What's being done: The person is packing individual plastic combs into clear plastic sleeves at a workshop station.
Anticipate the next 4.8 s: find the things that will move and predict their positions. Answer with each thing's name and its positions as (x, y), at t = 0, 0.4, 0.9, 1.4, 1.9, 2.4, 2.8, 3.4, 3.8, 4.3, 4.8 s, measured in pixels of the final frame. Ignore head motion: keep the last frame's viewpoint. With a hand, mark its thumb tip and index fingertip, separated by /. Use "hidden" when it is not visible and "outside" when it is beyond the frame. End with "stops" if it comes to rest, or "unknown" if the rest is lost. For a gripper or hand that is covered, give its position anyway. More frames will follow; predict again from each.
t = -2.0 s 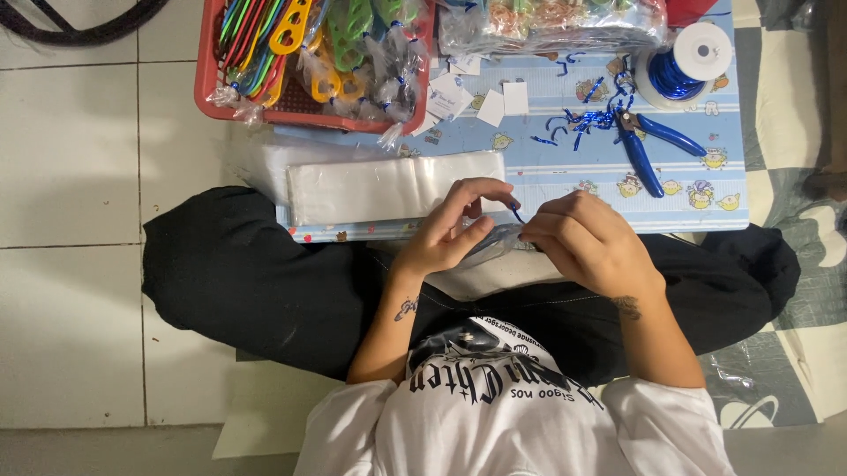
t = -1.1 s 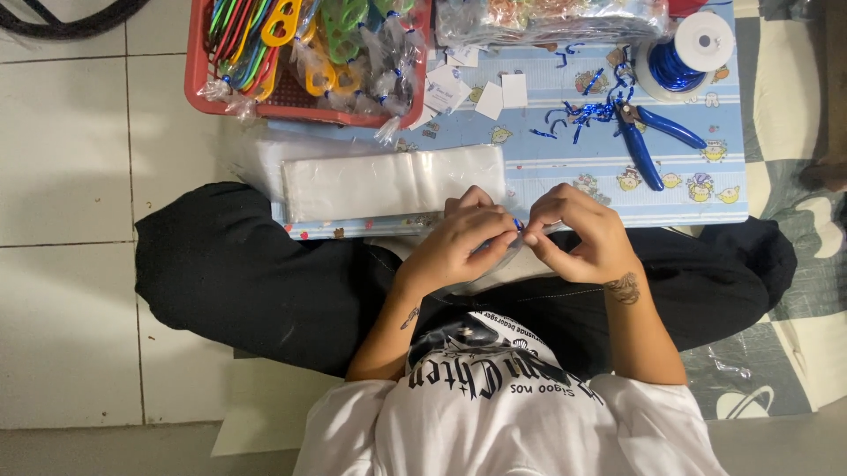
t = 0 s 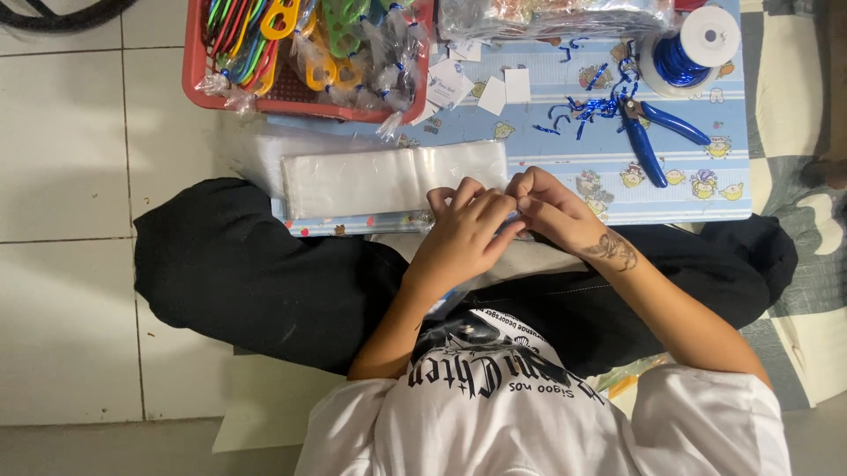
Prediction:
blue comb in clear sleeve: (463, 275) (460, 289) (463, 288) (462, 289) (437, 249) (464, 292) (467, 295) (473, 257) (482, 292) (475, 310) (476, 309)
blue twist tie: (513, 216) (510, 225) (517, 223) (516, 221) (532, 224) (523, 239) (519, 230) (538, 250) (533, 263) (534, 262) (536, 250)
left hand: (515, 226)/(513, 213) (513, 239)/(504, 242) (517, 234)/(511, 233) (518, 232)/(515, 234) (501, 230)/(521, 235) (518, 242)/(517, 249) (521, 239)/(516, 244) (530, 255)/(532, 254) (528, 275)/(532, 273) (528, 270)/(533, 276) (532, 262)/(535, 275)
right hand: (521, 204)/(520, 202) (525, 238)/(520, 229) (536, 228)/(549, 235) (526, 226)/(536, 234) (529, 226)/(529, 227) (541, 240)/(535, 228) (534, 239)/(540, 240) (548, 257)/(550, 257) (559, 275)/(545, 265) (567, 278)/(558, 270) (570, 262)/(546, 253)

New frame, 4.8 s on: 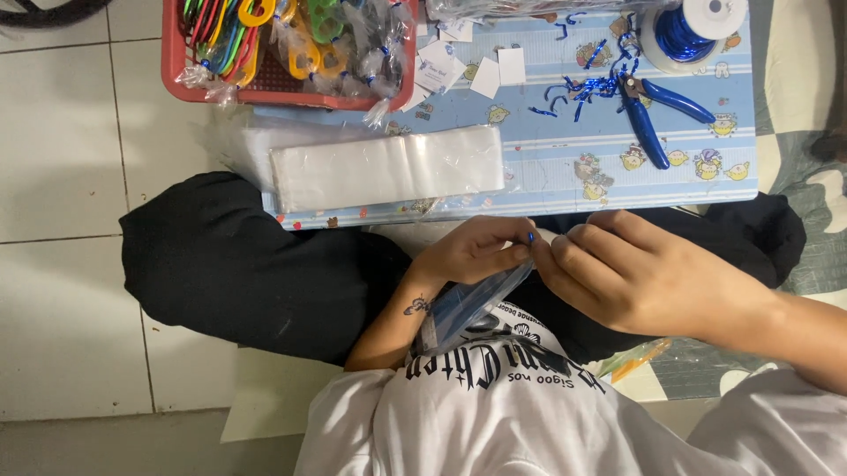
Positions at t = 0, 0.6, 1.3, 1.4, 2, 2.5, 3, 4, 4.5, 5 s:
blue comb in clear sleeve: (470, 301) (472, 301) (473, 297) (474, 296) (484, 294) (468, 240) (511, 249) (506, 233) (508, 234) (483, 287)
blue twist tie: (531, 239) (529, 246) (531, 249) (530, 250) (549, 226) (560, 255) (560, 244) (540, 231) (541, 231) (538, 248)
left hand: (527, 252)/(530, 265) (523, 256)/(530, 267) (525, 250)/(536, 265) (524, 250)/(542, 263) (539, 248)/(546, 247) (543, 252)/(556, 248) (544, 260)/(559, 239) (528, 236)/(540, 221) (529, 237)/(538, 226) (528, 238)/(539, 257)
right hand: (565, 251)/(541, 242) (573, 249)/(537, 250) (565, 254)/(550, 250) (563, 259)/(545, 251) (567, 247)/(568, 229) (567, 256)/(564, 261) (578, 246)/(560, 237) (558, 246)/(560, 201) (544, 237)/(544, 224) (553, 241)/(542, 231)

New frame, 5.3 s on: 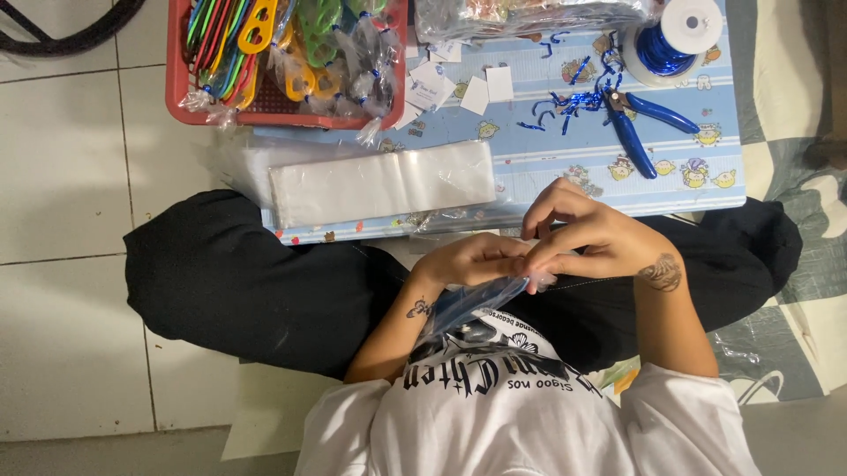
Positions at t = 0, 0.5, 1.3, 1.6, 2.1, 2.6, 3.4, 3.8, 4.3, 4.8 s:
blue comb in clear sleeve: (474, 299) (496, 242) (484, 298) (480, 304) (512, 269) (524, 254) (446, 147) outside (361, 8) (290, 18)
blue twist tie: hidden hidden (546, 246) (544, 255) (568, 240) (600, 241) hidden hidden hidden hidden
left hand: (525, 265)/(543, 284) (499, 243)/(523, 232) (519, 260)/(536, 280) (516, 272)/(532, 298) (517, 302)/(521, 231) (459, 291)/(484, 233) (254, 15)/outside (273, 35)/(272, 2) (271, 31)/(252, 5) (267, 37)/outside
right hand: (539, 266)/(524, 273) (544, 238)/(534, 231) (550, 240)/(544, 243) (552, 249)/(541, 245) (575, 242)/(569, 239) (621, 250)/(617, 224) (583, 153)/(588, 154) outside (376, 52)/(366, 18) (311, 62)/(301, 47)

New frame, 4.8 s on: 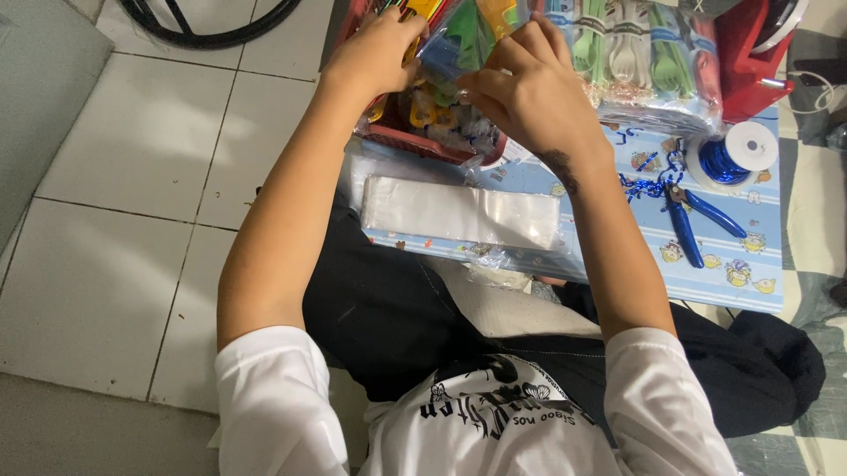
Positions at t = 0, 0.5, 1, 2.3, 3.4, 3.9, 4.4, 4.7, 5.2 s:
clear plastic sleeve: hidden hidden hidden (344, 154) (526, 264) (551, 226) (573, 177) (558, 199) (603, 251)
left hand: (414, 70)/(419, 35) (415, 57)/(419, 28) (307, 69)/(317, 69) (292, 126)/(302, 133) (526, 238)/(533, 247) (541, 203)/(550, 209) (542, 191)/(547, 202) (541, 204)/(550, 214) (552, 324)/(572, 319)
right hand: (467, 92)/(463, 80) (472, 224)/(466, 192) (588, 281)/(589, 251) (583, 284)/(585, 255) (589, 315)/(582, 300) (535, 303)/(527, 268) (593, 241)/(637, 190) (571, 243)/(571, 228) (664, 276)/(661, 277)

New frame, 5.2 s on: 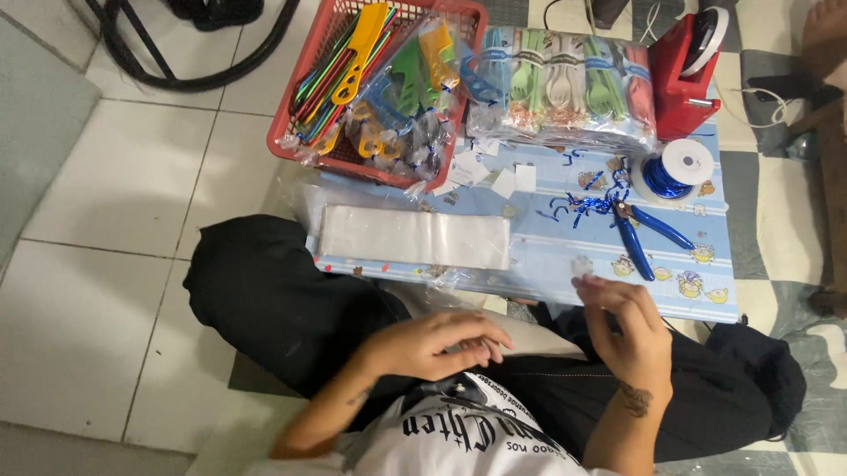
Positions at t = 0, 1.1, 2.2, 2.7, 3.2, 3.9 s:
clear plastic sleeve: (536, 275) (508, 315) (621, 257) (550, 199) (537, 235) (548, 258)
yellow comb: (361, 48) (361, 48) (361, 48) (359, 65) (403, 139) (507, 316)
left hand: (488, 349)/(508, 343) (492, 340)/(521, 304) (352, 118)/(358, 104) (364, 120)/(367, 88) (311, 93)/(360, 84) (505, 287)/(546, 284)
right hand: (593, 296)/(589, 297) (534, 357)/(523, 339) (660, 300)/(674, 306) (609, 197)/(619, 208) (559, 280)/(557, 269) (554, 328)/(552, 297)

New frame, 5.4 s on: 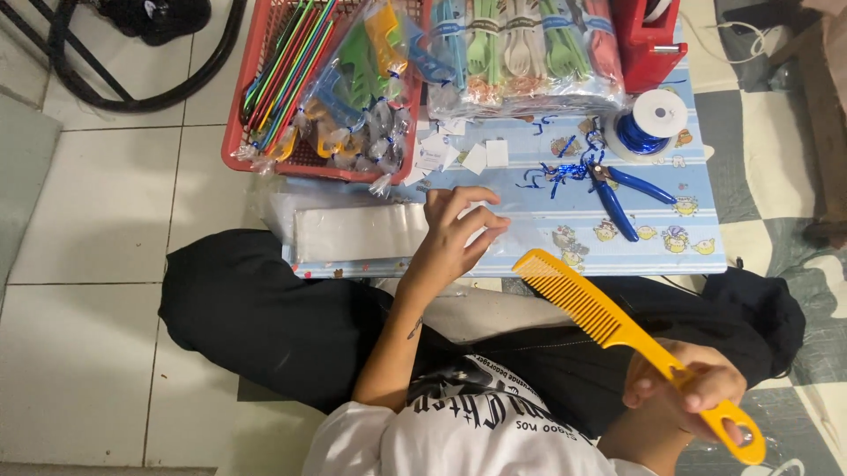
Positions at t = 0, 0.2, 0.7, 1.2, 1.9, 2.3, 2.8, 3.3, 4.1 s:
clear plastic sleeve: (492, 218) (492, 218) (483, 209) (471, 206) (480, 211) (500, 237) (483, 259) (468, 268) (455, 245)
yellow comb: (625, 333) (605, 330) (606, 317) (595, 299) (532, 246) (526, 278) (477, 271) (464, 277) (454, 248)
left hand: (503, 228)/(498, 227) (504, 230)/(496, 231) (497, 229)/(493, 229) (498, 231)/(503, 228) (512, 248)/(509, 254) (505, 251)/(510, 261) (444, 280)/(445, 279) (435, 273)/(439, 267) (417, 243)/(435, 247)
right hand: (730, 429)/(684, 402) (695, 409)/(653, 390) (692, 397)/(653, 379) (659, 366)/(626, 343) (587, 337)/(552, 281) (546, 307)/(562, 253) (513, 267)/(539, 222) (497, 270)/(499, 239) (499, 270)/(492, 253)

